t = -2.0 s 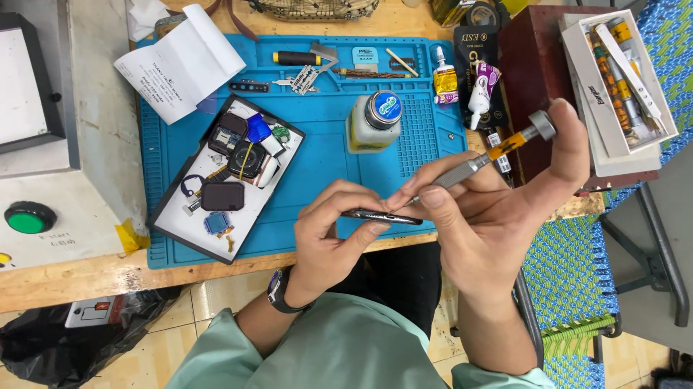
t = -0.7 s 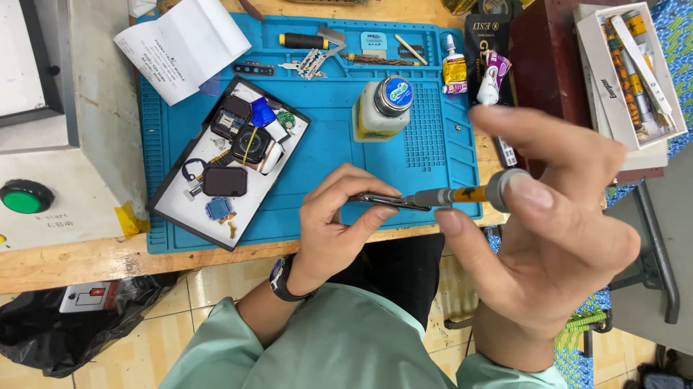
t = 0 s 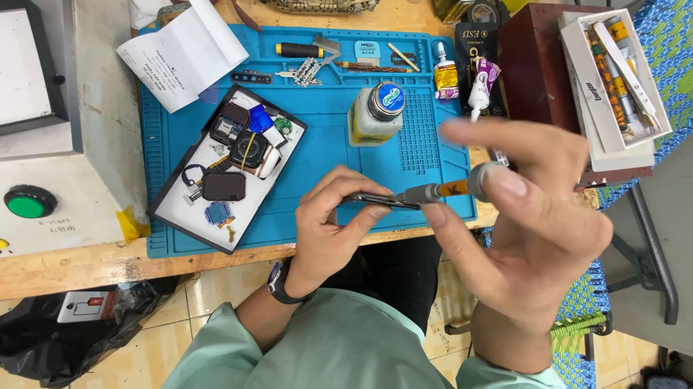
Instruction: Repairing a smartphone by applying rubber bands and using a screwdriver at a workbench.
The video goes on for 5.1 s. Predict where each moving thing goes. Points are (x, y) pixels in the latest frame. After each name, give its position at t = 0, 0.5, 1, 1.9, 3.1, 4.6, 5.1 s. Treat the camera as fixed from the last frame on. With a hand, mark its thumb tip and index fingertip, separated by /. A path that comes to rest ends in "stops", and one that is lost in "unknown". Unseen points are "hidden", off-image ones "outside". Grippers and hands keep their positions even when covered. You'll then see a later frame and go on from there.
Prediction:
orange and grey precision screwdriver: (442, 190) (437, 194) (428, 195) (429, 202) (441, 204) (498, 185) (456, 212)
right hand: (435, 203)/(497, 176) (422, 207)/(482, 185) (415, 212)/(478, 179) (415, 224)/(478, 193) (406, 225)/(498, 202) (438, 192)/(549, 175) (449, 227)/(497, 216)

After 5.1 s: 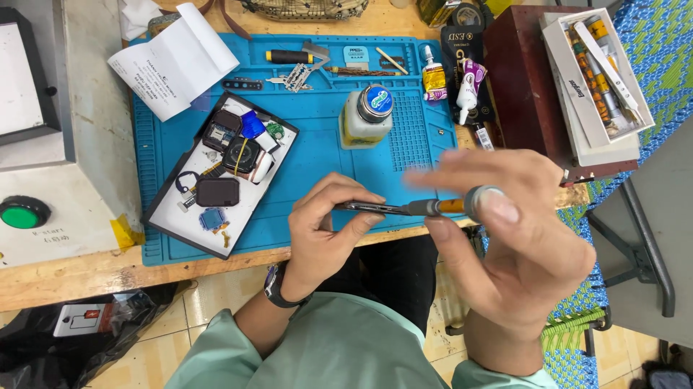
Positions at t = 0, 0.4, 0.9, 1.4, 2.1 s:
orange and grey precision screwdriver: (442, 207) (440, 213) (442, 213) (439, 223) (679, 103)
right hand: (437, 223)/(479, 209) (425, 224)/(492, 211) (438, 225)/(483, 222) (429, 229)/(461, 225) (629, 127)/outside

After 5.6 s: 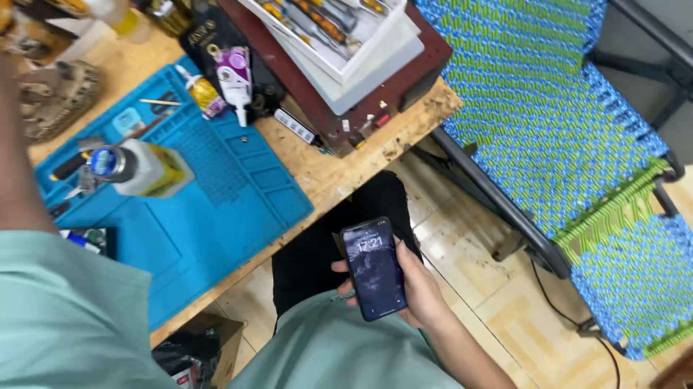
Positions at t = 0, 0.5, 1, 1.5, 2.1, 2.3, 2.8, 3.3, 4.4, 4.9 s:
black smartphone: (375, 269) (372, 269) (339, 278) (304, 276) (301, 284) (298, 283) (227, 241) (221, 234) stops
single yellow rubber band: hidden hidden hidden hidden (216, 277) (204, 277) (113, 263) hidden hidden hidden
right hand: (401, 241)/(357, 240) (389, 303)/(371, 230) (358, 308)/(340, 243) (310, 338)/(300, 244) (310, 345)/(297, 254) (308, 311)/(294, 248) (236, 255)/(225, 202) (224, 230)/(225, 201) (247, 274)/(222, 192) (246, 271)/(220, 192)

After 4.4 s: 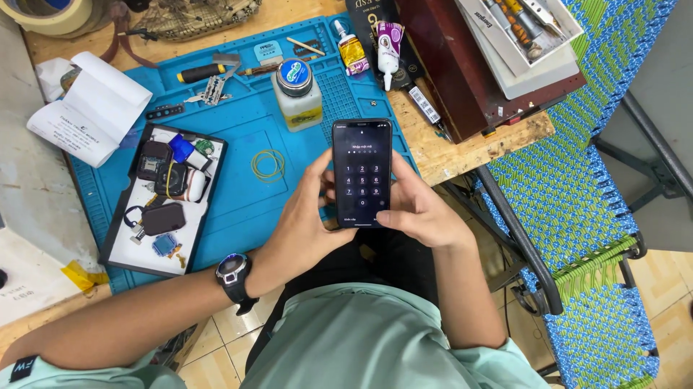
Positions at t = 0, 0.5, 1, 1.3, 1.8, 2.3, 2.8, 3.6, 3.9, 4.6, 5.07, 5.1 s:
right hand: (374, 218)/(368, 139) (379, 213)/(371, 138) (359, 209)/(370, 134) (359, 206)/(369, 136) (351, 190)/(370, 132) (376, 180)/(376, 132) (379, 184)/(379, 133) (368, 221)/(382, 136) (370, 205)/(382, 131) (362, 219)/(385, 128) (387, 195)/(387, 141) (386, 195)/(387, 140)

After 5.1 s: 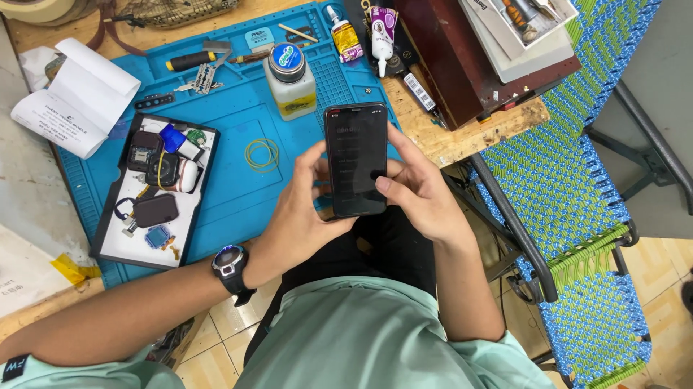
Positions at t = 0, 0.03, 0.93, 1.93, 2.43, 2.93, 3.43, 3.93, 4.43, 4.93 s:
black smartphone: (357, 160) (358, 161) (360, 161) (360, 163) (360, 163) (364, 168) (410, 93) (390, 91) stops
left hand: (358, 213)/(328, 138) (359, 214)/(328, 138) (359, 216)/(329, 141) (358, 214)/(331, 139) (357, 214)/(330, 139) (359, 222)/(336, 141) (359, 204)/(340, 172) (357, 201)/(356, 199) (356, 202)/(361, 193) (359, 205)/(364, 198)
right hand: (384, 181)/(383, 127) (383, 181)/(383, 125) (377, 200)/(383, 123) (360, 186)/(378, 121) (362, 203)/(379, 121) (371, 196)/(377, 137) (479, 93)/(411, 77) (441, 83)/(388, 61) (442, 85)/(389, 60) (443, 88)/(392, 60)

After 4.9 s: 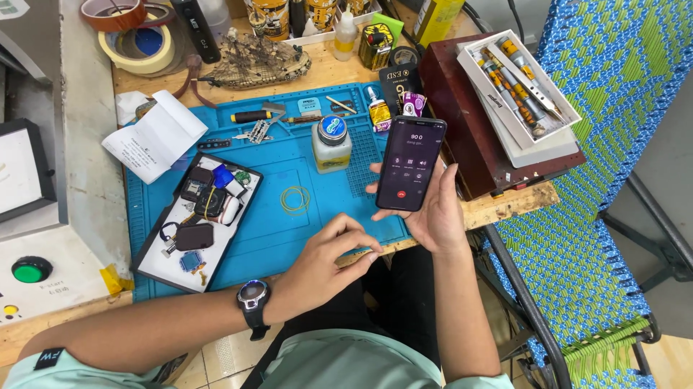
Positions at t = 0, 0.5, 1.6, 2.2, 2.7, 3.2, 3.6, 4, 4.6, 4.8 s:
black smartphone: (410, 165) (412, 165) (412, 166) (451, 189) (489, 218) (531, 250) (435, 207) (428, 216) (424, 221) (426, 222)
left hand: (374, 257)/(380, 251) (373, 256)/(379, 253) (373, 257)/(378, 253) (373, 257)/(378, 254) (365, 253)/(371, 249) (355, 246)/(379, 243) (359, 245)/(383, 248) (358, 248)/(377, 251) (357, 244)/(376, 250) (357, 241)/(382, 246)
right hand: (457, 166)/(416, 138) (459, 166)/(416, 141) (454, 169)/(406, 144) (485, 205)/(421, 176) (530, 294)/(509, 282) (503, 223)/(459, 187) (428, 253)/(444, 186) (414, 257)/(433, 194) (407, 280)/(442, 197) (424, 262)/(440, 197)

